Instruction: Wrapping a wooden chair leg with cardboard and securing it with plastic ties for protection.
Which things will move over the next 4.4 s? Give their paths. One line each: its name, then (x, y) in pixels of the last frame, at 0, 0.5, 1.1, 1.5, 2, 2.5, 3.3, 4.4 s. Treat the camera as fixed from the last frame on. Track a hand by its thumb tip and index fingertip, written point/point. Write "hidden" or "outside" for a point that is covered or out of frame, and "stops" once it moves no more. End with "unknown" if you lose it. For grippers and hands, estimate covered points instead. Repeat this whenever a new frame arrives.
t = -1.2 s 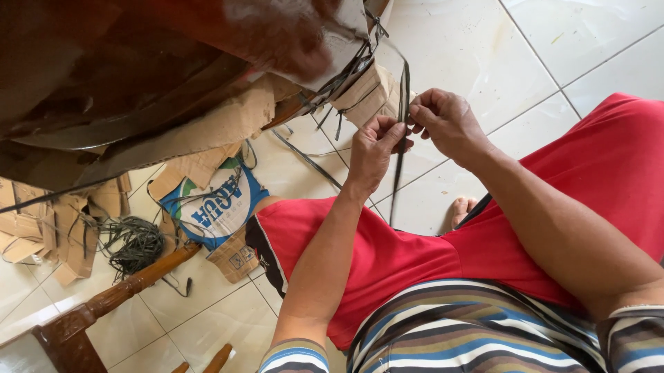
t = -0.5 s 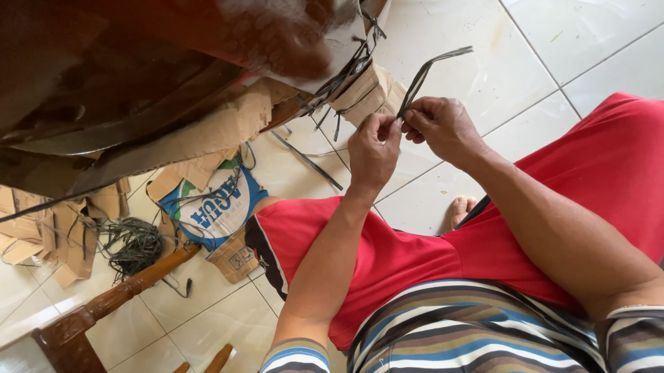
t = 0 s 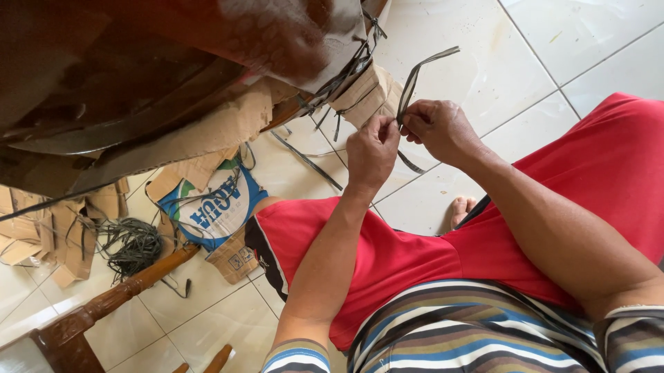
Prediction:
dark plastic tie strip: (400, 116) (399, 117) (399, 112) (398, 113) (400, 111) (388, 107) (380, 155) (346, 169)
thin dark plastic tie strand: hidden hidden hidden hidden hidden (428, 127) (443, 168) (404, 169)
left hand: (392, 122)/(393, 123) (391, 123)/(393, 124) (391, 122)/(394, 124) (392, 120)/(395, 124) (390, 118)/(393, 124) (387, 116)/(387, 122) (378, 142)/(370, 141) (361, 126)/(360, 134)
right hand: (408, 119)/(401, 124) (404, 121)/(401, 123) (404, 123)/(403, 128) (402, 124)/(402, 127) (399, 125)/(402, 127) (436, 91)/(438, 92) (456, 91)/(454, 66) (367, 120)/(370, 95)

